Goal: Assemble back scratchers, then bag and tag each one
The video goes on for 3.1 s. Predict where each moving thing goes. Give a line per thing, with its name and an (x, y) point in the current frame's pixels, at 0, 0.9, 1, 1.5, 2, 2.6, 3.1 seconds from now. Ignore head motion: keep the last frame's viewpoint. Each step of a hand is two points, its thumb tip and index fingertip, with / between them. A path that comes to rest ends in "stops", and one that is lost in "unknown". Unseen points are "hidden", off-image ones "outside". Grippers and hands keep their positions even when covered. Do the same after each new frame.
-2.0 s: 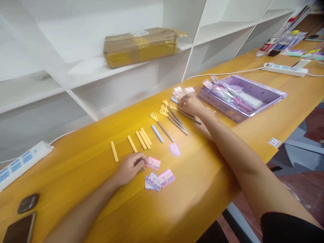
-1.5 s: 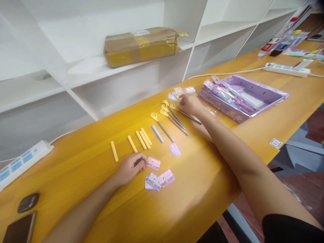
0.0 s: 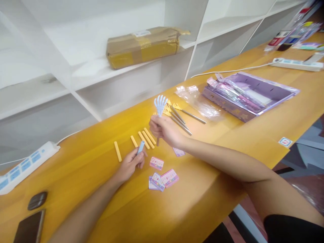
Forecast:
blue claw with telescopic metal rod: (159, 116) (165, 113) (165, 113) (161, 116) (155, 127) (152, 135) (152, 139)
blue handle grip: (140, 149) (147, 155) (147, 155) (146, 154) (145, 154) (144, 157) (144, 158)
left hand: (142, 152)/(146, 157) (146, 156)/(147, 165) (146, 156)/(147, 165) (146, 157)/(145, 166) (146, 157)/(144, 168) (146, 159)/(144, 170) (146, 160)/(144, 171)
right hand: (150, 116)/(159, 127) (156, 110)/(165, 123) (155, 111)/(165, 124) (152, 116)/(160, 128) (147, 128)/(152, 140) (144, 140)/(148, 151) (143, 145)/(147, 154)

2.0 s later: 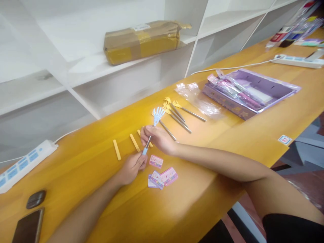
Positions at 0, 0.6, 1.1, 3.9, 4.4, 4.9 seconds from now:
blue claw with telescopic metal rod: (154, 126) (151, 134) (152, 137) (216, 110) (169, 111) (146, 134)
blue handle grip: (144, 153) (143, 156) (143, 157) (138, 159) (136, 153) (133, 154)
left hand: (145, 155)/(144, 166) (145, 158)/(143, 169) (145, 158)/(144, 169) (142, 160)/(136, 171) (140, 155)/(137, 167) (138, 152)/(136, 163)
right hand: (146, 126)/(151, 138) (143, 139)/(147, 149) (142, 143)/(146, 153) unknown

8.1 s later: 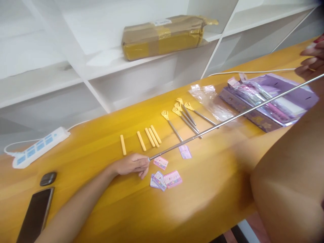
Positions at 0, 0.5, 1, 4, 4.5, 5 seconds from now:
blue claw with telescopic metal rod: (243, 113) (218, 102) (157, 136) (240, 107) (219, 112) (219, 111)
blue handle grip: (145, 161) (143, 158) (138, 161) (143, 162) (136, 166) (135, 168)
left hand: (149, 160)/(142, 172) (149, 157)/(141, 169) (145, 153)/(140, 165) (150, 160)/(138, 168) stops

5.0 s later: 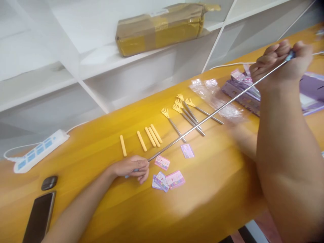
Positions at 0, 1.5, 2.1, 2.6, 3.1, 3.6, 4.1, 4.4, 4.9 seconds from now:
blue claw with telescopic metal rod: (223, 107) (155, 146) (151, 138) (152, 138) (153, 137) (149, 142) (149, 126) (144, 124) (164, 95)
blue handle grip: (136, 170) (138, 169) (138, 163) (137, 166) (137, 166) (138, 163) (141, 146) (140, 147) (160, 146)
clear plastic bag: hidden hidden hidden (218, 93) (222, 83) (141, 118) (130, 133) (132, 139) (95, 137)
left hand: (149, 161)/(136, 170) (149, 157)/(143, 166) (144, 150)/(139, 164) (147, 154)/(140, 163) (147, 153)/(141, 162) (136, 159)/(152, 157) (147, 152)/(150, 158) (148, 156)/(152, 160) (96, 130)/(103, 131)
right hand: (294, 44)/(290, 41) (156, 129)/(151, 144) (144, 158)/(144, 156) unknown

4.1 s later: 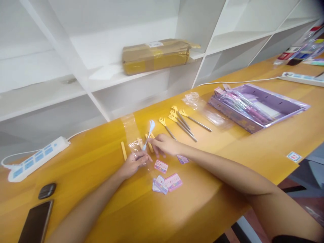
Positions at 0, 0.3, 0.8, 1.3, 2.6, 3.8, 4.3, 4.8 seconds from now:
blue claw with telescopic metal rod: (150, 132) (146, 131) (164, 107) (129, 146) (128, 146) (112, 138) (112, 138) (92, 127)
blue handle grip: (143, 151) (142, 151) (161, 147) (157, 154) (155, 151) (143, 147) (142, 149) (130, 144)
clear plastic bag: (134, 138) (136, 143) (105, 140) (85, 141) (101, 141) (95, 130) (105, 136) (77, 118)
left hand: (148, 156)/(151, 162) (150, 159)/(152, 164) (107, 134)/(112, 135) (84, 132)/(93, 133) (115, 139)/(112, 136) (102, 134)/(104, 133) (121, 141)/(121, 141) (110, 134)/(111, 134)
right hand: (146, 139)/(157, 155) (142, 147)/(145, 150) (165, 124)/(161, 128) (148, 152)/(145, 153) (147, 152)/(144, 153) (144, 149)/(150, 155) (144, 153)/(147, 157) (145, 152)/(145, 157)

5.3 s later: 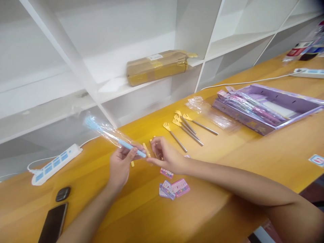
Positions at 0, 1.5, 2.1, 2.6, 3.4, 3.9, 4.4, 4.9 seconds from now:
blue claw with telescopic metal rod: (100, 130) (119, 128) (121, 127) (122, 127) (126, 129) (134, 172) (142, 177) (144, 178)
blue handle grip: (133, 148) (138, 149) (141, 150) (143, 150) (147, 153) (146, 205) (149, 215) (150, 216)
clear plastic bag: (106, 132) (124, 134) (126, 133) (128, 133) (129, 132) (137, 181) (145, 189) (147, 193)
left hand: (136, 148)/(136, 147) (151, 158)/(144, 151) (150, 157)/(144, 149) (151, 159)/(147, 148) (152, 162)/(149, 149) (130, 141)/(131, 144) (138, 145)/(139, 151) (141, 147)/(139, 147)
right hand: (148, 161)/(151, 146) (151, 156)/(149, 153) (149, 160)/(155, 156) (151, 161)/(153, 160) (153, 154)/(157, 162) (151, 221)/(156, 212) (154, 202)/(164, 189) (168, 182)/(169, 169)

